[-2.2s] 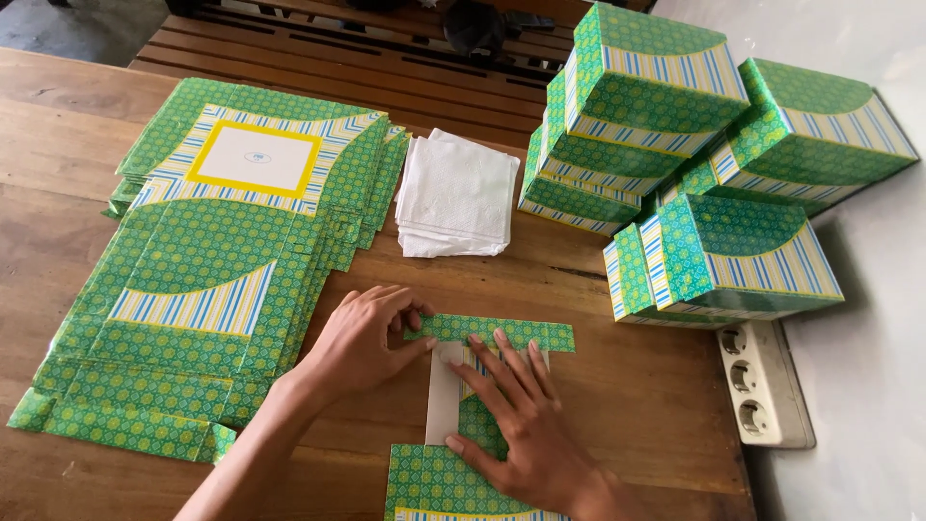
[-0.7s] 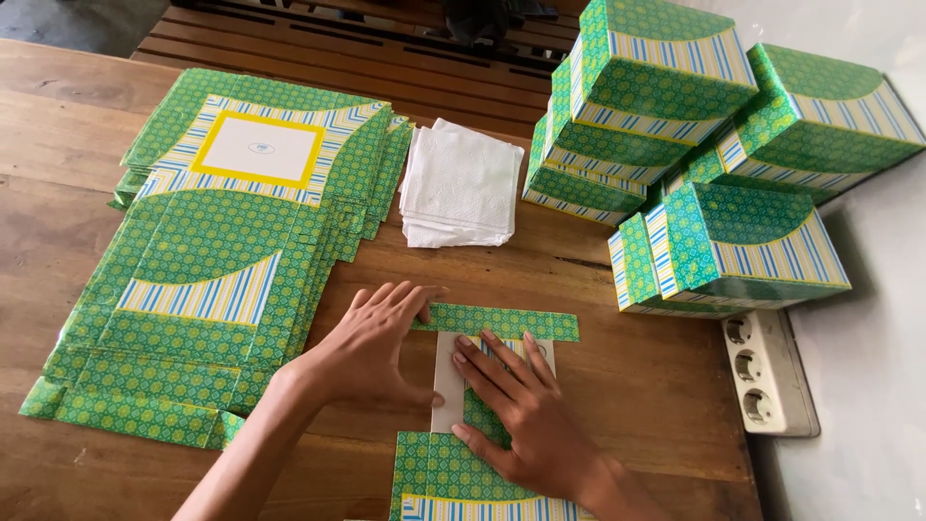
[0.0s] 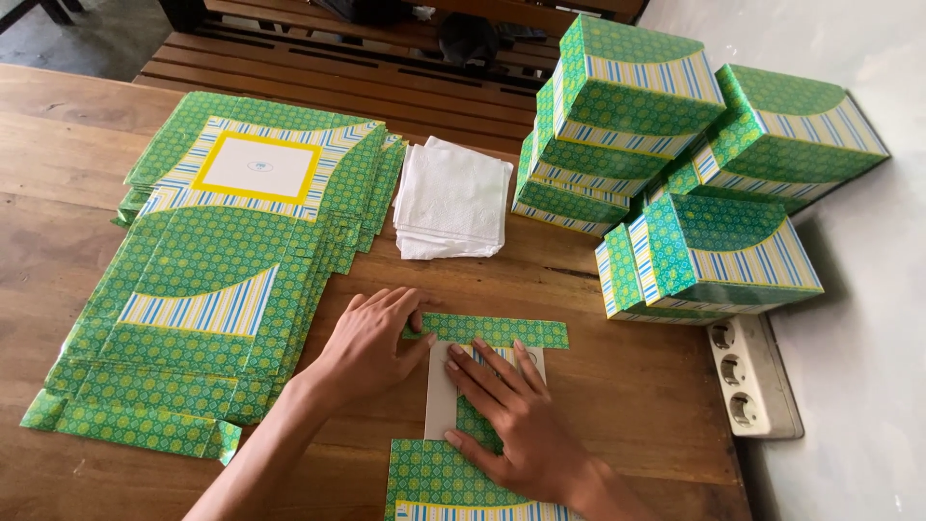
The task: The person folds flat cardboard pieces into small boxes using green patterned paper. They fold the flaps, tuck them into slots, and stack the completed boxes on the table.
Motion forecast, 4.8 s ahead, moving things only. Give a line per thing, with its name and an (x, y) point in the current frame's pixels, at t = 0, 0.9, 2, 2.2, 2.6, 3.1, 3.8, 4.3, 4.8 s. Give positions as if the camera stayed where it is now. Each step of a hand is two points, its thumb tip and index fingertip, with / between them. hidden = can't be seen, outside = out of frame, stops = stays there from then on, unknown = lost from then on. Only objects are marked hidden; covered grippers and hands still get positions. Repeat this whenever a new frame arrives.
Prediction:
green patterned cardboard box blank: (460, 480) (460, 480) (463, 482) (463, 483) (465, 482) (480, 481) (463, 439) (481, 404) (453, 500)
left hand: (430, 337)/(414, 329) (438, 398)/(441, 305) (437, 408)/(439, 304) (439, 444)/(445, 301) (442, 379)/(444, 305) (443, 446)/(441, 303) (406, 375)/(387, 392) (404, 479)/(445, 452) outside
right hand: (447, 436)/(446, 362) (449, 435)/(446, 363) (451, 437)/(447, 367) (449, 438)/(446, 365) (451, 439)/(447, 368) (496, 412)/(472, 352) (566, 389)/(562, 330) (609, 343)/(582, 359) (572, 463)/(551, 460)

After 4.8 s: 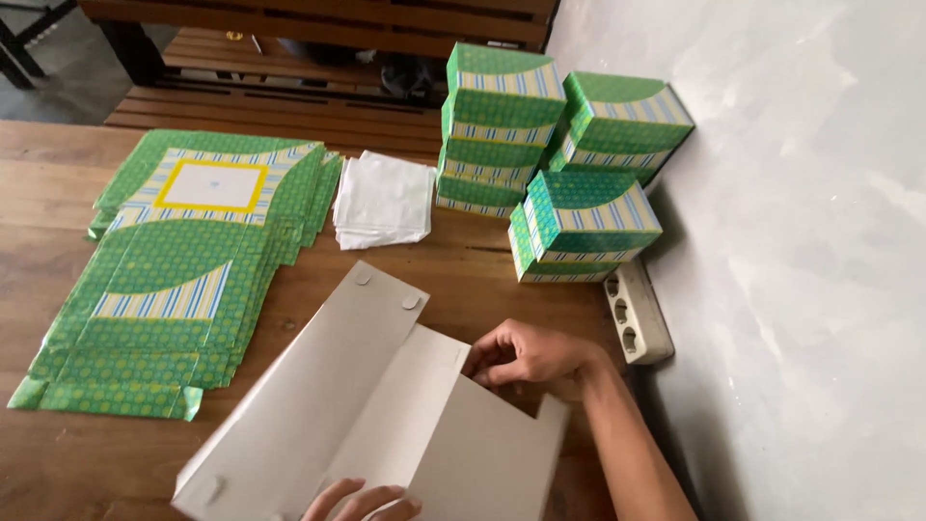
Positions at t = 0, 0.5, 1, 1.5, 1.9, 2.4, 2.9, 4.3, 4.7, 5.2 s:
green patterned cardboard box blank: (383, 427) (379, 417) (387, 403) (387, 420) (403, 407) (421, 399) (401, 399) (395, 409) stops
left hand: outside/(418, 504) (455, 492)/(450, 480) (475, 477)/(467, 463) (480, 514)/(472, 440) (446, 440)/(427, 356) (451, 460)/(455, 322) (450, 399)/(460, 343) (434, 415)/(448, 308) (433, 417)/(449, 311) (438, 421)/(447, 325)
right hand: (475, 382)/(462, 385) (478, 353)/(476, 351) (482, 370)/(473, 363) (497, 352)/(492, 353) (484, 363)/(481, 342) (470, 359)/(477, 367) (468, 397)/(457, 395) (449, 452)/(437, 301) (443, 429)/(434, 302) (438, 425)/(433, 304)

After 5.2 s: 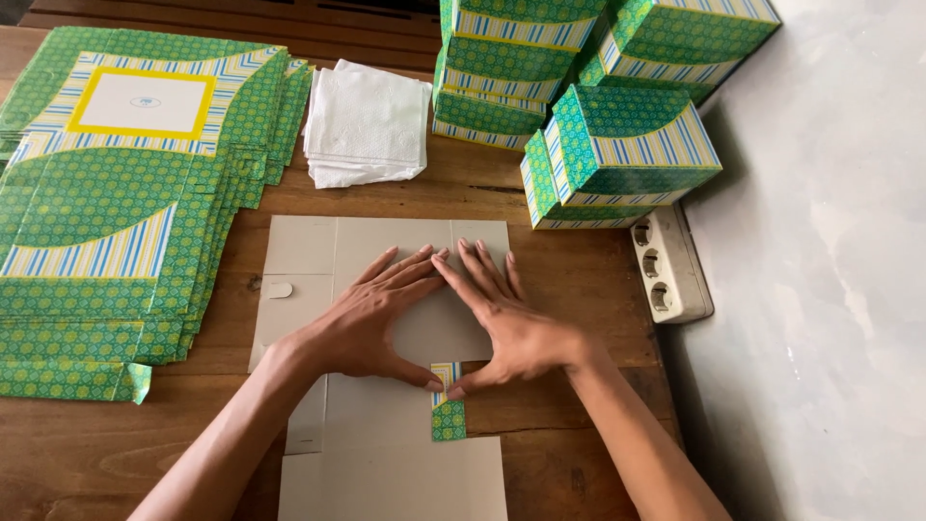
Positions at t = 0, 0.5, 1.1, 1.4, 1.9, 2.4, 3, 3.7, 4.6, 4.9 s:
green patterned cardboard box blank: (394, 388) (394, 388) (393, 386) (389, 391) (376, 375) (375, 371) (393, 356) (392, 361) stops
left hand: (443, 399)/(451, 283) (442, 399)/(450, 288) (443, 399)/(450, 286) (443, 386)/(450, 275) (382, 475)/(291, 385) (302, 450)/(307, 401) (339, 404)/(336, 381) (326, 397)/(326, 349) (327, 433)/(342, 339) (329, 461)/(346, 331)
right hand: (444, 405)/(434, 258) (447, 439)/(433, 254) (442, 381)/(434, 260) (447, 430)/(436, 258) (451, 413)/(432, 271) (436, 398)/(357, 337) (413, 379)/(361, 380) (399, 383)/(353, 385) stops

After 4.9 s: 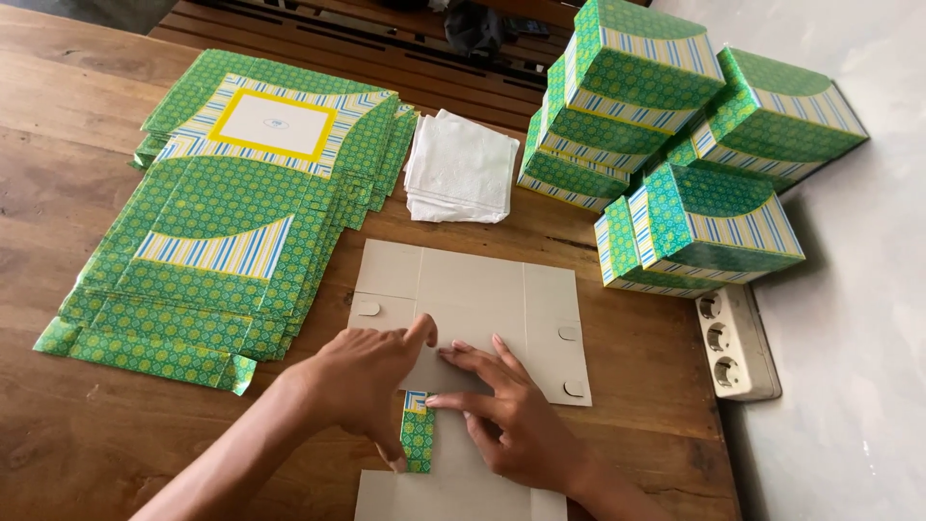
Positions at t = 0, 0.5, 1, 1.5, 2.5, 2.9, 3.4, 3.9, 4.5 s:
green patterned cardboard box blank: (463, 394) (465, 397) (467, 398) (469, 396) (468, 398) (470, 401) (478, 392) (481, 328) (475, 366)
left hand: (399, 478)/(424, 353) (412, 410)/(414, 355) (407, 431)/(417, 355) (403, 471)/(424, 354) (406, 424)/(412, 366) (404, 483)/(424, 365) (373, 378)/(384, 366) (399, 311)/(409, 289) (406, 326)/(383, 322)
right hand: (469, 410)/(431, 407) (472, 410)/(430, 408) (473, 412)/(431, 407) (471, 411)/(433, 407) (472, 412)/(434, 408) (520, 418)/(455, 401) (577, 404)/(575, 402) (584, 352)/(592, 342) (565, 355)/(555, 362)

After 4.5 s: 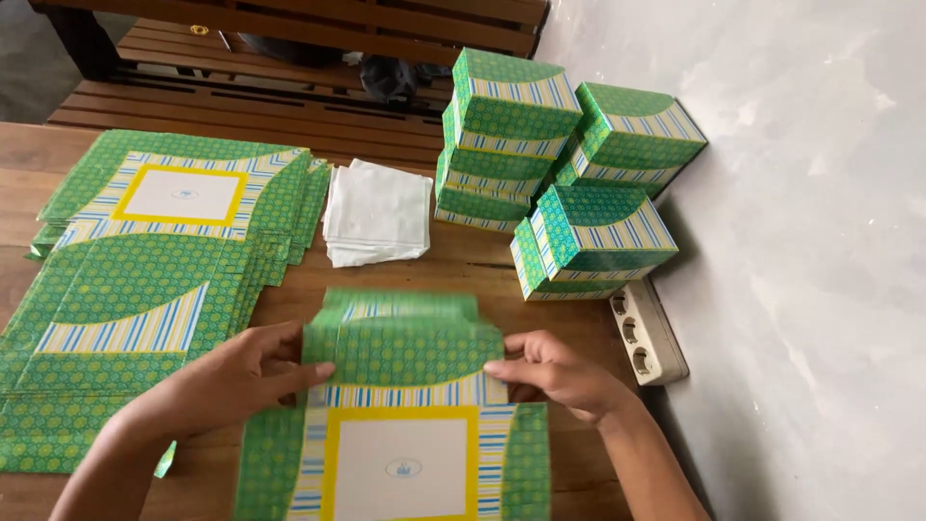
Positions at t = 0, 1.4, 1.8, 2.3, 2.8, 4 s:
green patterned cardboard box blank: (402, 398) (409, 422) stops
left hand: (329, 372)/(307, 372) (427, 470)/(468, 411) (431, 471)/(449, 411) (432, 469)/(454, 405) (432, 470)/(450, 409) (352, 453)/(343, 360)
right hand: (485, 372)/(480, 380) (466, 367)/(454, 342) (462, 373)/(450, 318) (458, 407)/(450, 318) (464, 438)/(452, 317) (457, 431)/(448, 321)

